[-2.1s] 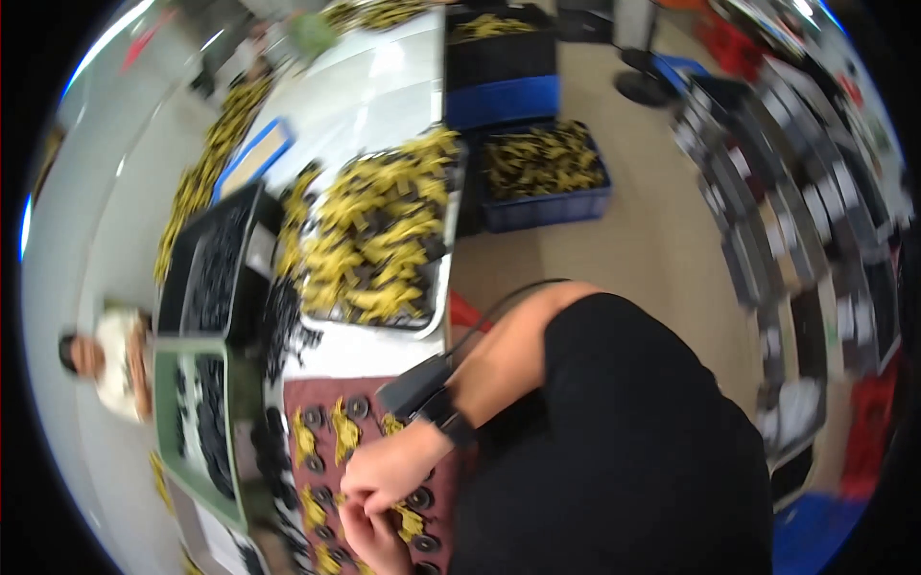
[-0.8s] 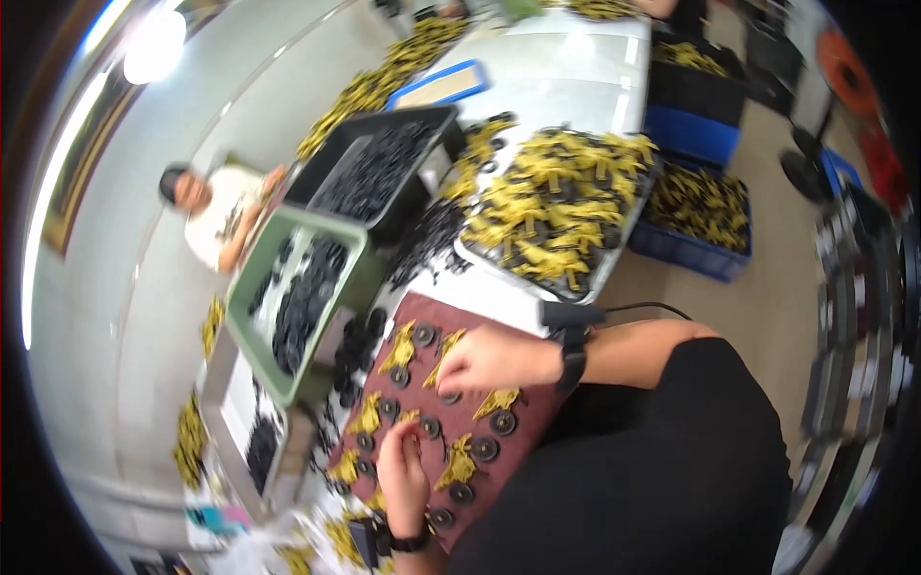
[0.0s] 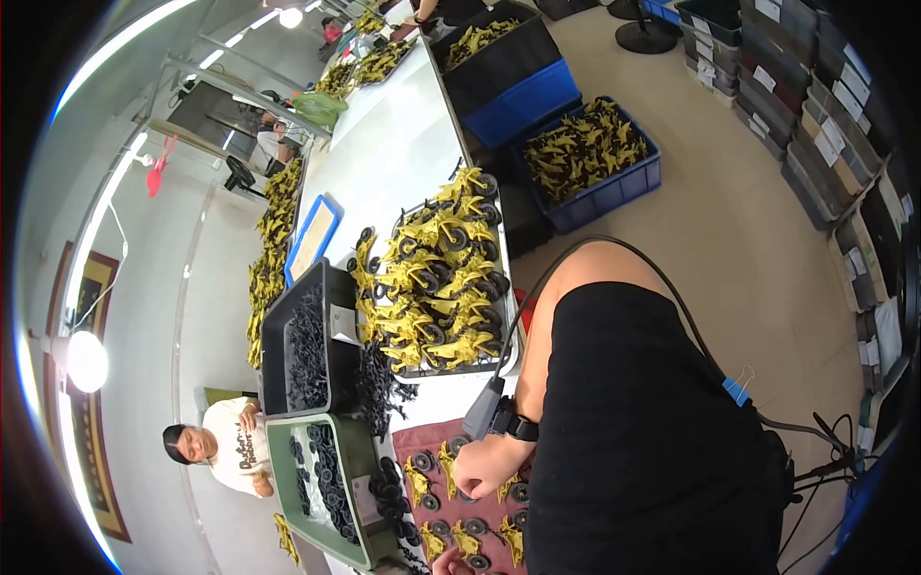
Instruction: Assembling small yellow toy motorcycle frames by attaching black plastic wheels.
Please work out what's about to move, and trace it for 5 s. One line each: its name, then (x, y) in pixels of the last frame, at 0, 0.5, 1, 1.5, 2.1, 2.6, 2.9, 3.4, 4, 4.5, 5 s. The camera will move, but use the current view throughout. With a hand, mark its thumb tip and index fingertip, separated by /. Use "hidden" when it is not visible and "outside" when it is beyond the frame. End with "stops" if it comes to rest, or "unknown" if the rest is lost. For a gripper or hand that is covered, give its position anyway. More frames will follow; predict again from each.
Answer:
yellow toy motorcycle: (448, 467) (448, 467) (448, 467) (455, 457) (458, 452) (459, 448) (458, 451) (449, 461) stops
yellow toy motorcycle: hidden hidden (450, 561) (450, 561) (450, 561) (450, 561) (450, 561) (450, 561) (450, 561) (450, 561) (463, 545)
left hand: (453, 562)/(452, 551) (458, 550)/(459, 538) (459, 518)/(449, 503) (479, 492)/(460, 473) (481, 486)/(466, 467) (483, 483)/(467, 465) (480, 484)/(462, 466) (460, 521)/(431, 508) (468, 559)/(465, 547) (463, 564)/(459, 554) (480, 555)/(464, 540)
right hand: (477, 496)/(477, 493) (435, 478)/(431, 471) (446, 453)/(445, 453) (471, 448)/(470, 443) (476, 446)/(479, 438) (478, 447)/(480, 437) (467, 448)/(477, 438) (454, 519)/(439, 530) (475, 544)/(463, 544) (459, 543)/(451, 548) (473, 532)/(466, 534)

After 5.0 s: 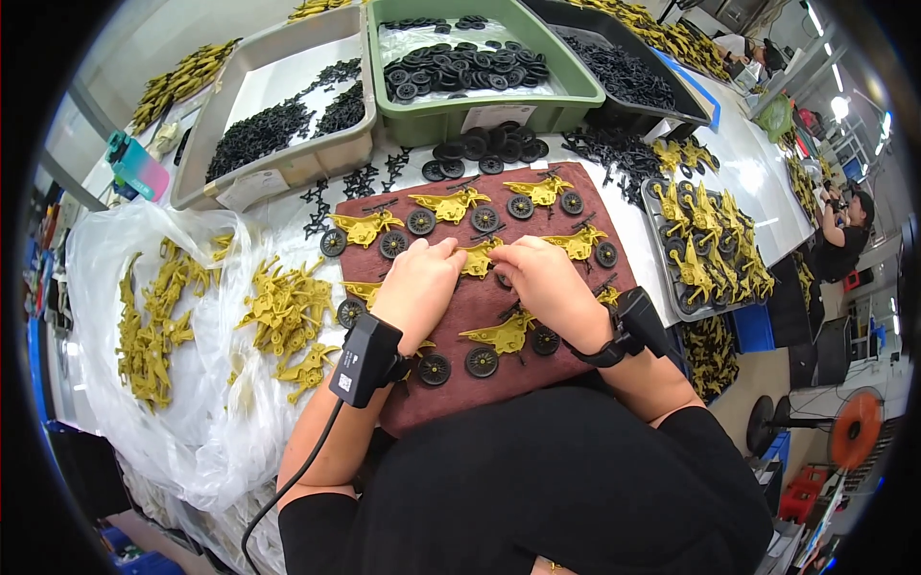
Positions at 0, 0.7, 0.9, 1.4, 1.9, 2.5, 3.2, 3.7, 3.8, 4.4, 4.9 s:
yellow toy motorcycle: (478, 259) (482, 256) (484, 256) (487, 254) (489, 253) hidden hidden (495, 243) stops
yellow toy motorcycle: (363, 293) (363, 293) (363, 293) (363, 293) (363, 293) (373, 293) (386, 294) (391, 291) stops
left hand: (442, 276)/(461, 252) (456, 277)/(464, 258) (457, 279)/(464, 259) (459, 279)/(464, 263) (462, 278)/(460, 267) (428, 279)/(403, 170) (360, 286)/(367, 263) (375, 287)/(369, 285) (373, 285)/(368, 285) (372, 283)/(365, 285) (375, 278)/(370, 280)
right hand: (497, 271)/(490, 261) (492, 281)/(498, 278) (493, 277)/(500, 282) (497, 281)/(505, 283) (495, 275)/(509, 278) (445, 270)/(427, 253) (409, 278)/(405, 273) (414, 278)/(404, 277) (414, 280)/(399, 279) (407, 288)/(402, 282) (410, 302)/(414, 299)

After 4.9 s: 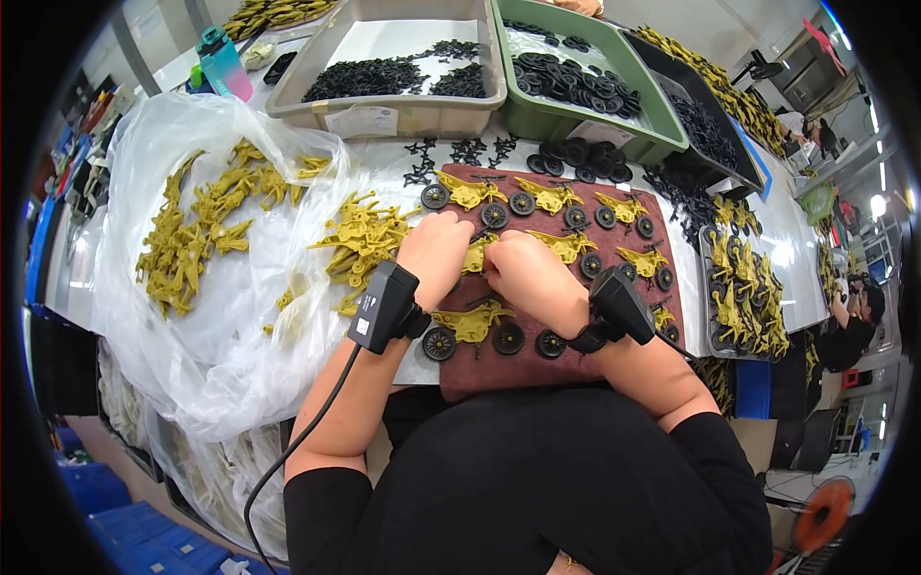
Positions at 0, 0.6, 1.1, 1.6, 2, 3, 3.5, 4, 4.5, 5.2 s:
left hand: (460, 244)/(455, 244) (464, 240)/(463, 242) (466, 239)/(465, 239) (463, 239)/(463, 237) (460, 245)/(462, 243) (447, 155)/(467, 168) (448, 188)/(452, 183) (443, 181)/(440, 179) (447, 185)/(441, 180) (448, 184)/(447, 180)
right hand: (492, 273)/(495, 272) (493, 268)/(496, 266) (493, 266)/(501, 265) (492, 268)/(506, 274) (486, 272)/(498, 272) (481, 210)/(473, 196) (499, 186)/(497, 189) (512, 178)/(508, 178) (474, 198)/(474, 198) (475, 209)/(484, 214)

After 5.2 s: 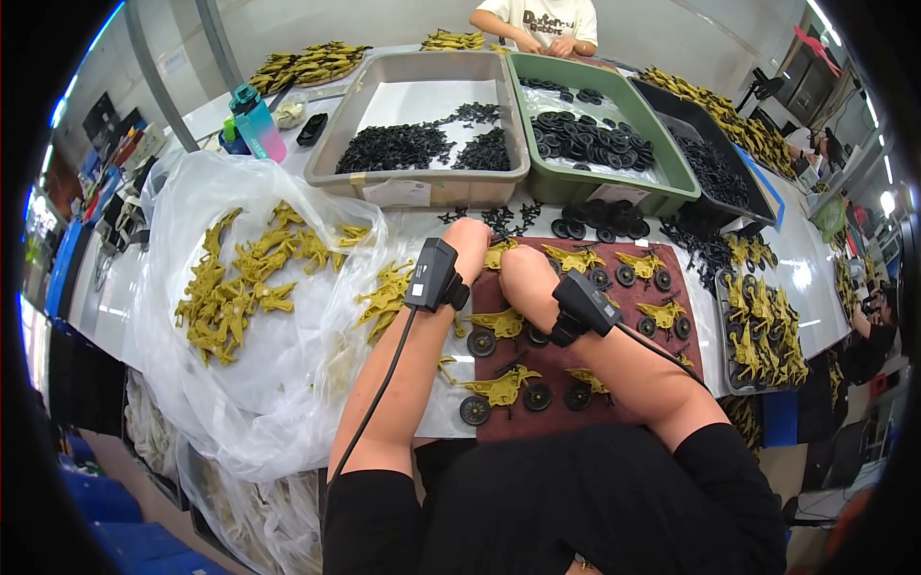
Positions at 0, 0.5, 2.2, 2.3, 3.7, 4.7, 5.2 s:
left hand: (479, 249)/(478, 245) (481, 247)/(483, 243) (475, 248)/(475, 249) (473, 247)/(474, 248) (564, 252)/(553, 248) (552, 264)/(548, 261) (560, 264)/(548, 263)
right hand: (506, 274)/(513, 278) (503, 261)/(508, 263) (529, 212)/(528, 209) (529, 211)/(528, 209) (614, 253)/(607, 245) (583, 271)/(582, 269) (580, 268)/(582, 267)

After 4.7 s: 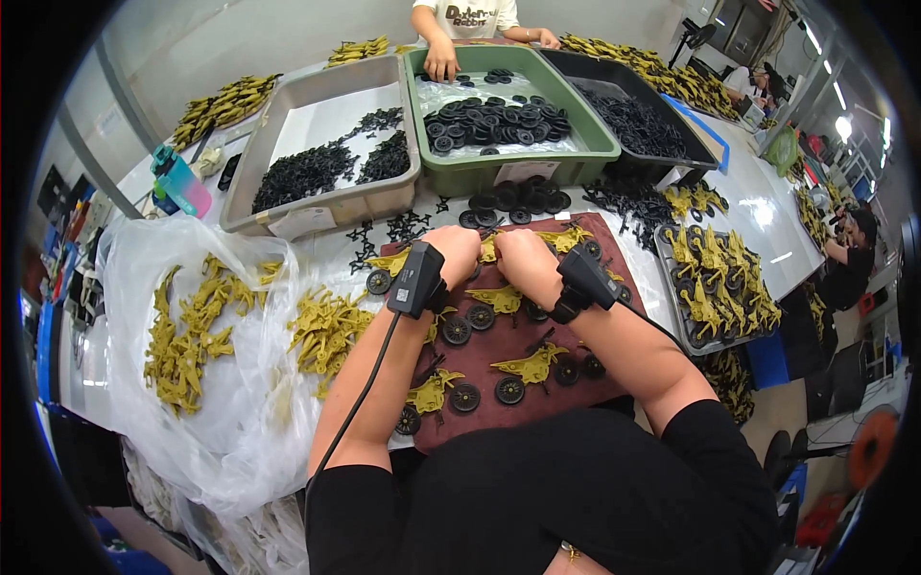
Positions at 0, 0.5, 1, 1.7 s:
left hand: (471, 257)/(467, 255) (478, 256)/(467, 257) (479, 258)/(468, 259) (485, 248)/(491, 206)
right hand: (503, 258)/(503, 256) (500, 255)/(504, 254) (502, 255)/(509, 252) (507, 224)/(501, 221)

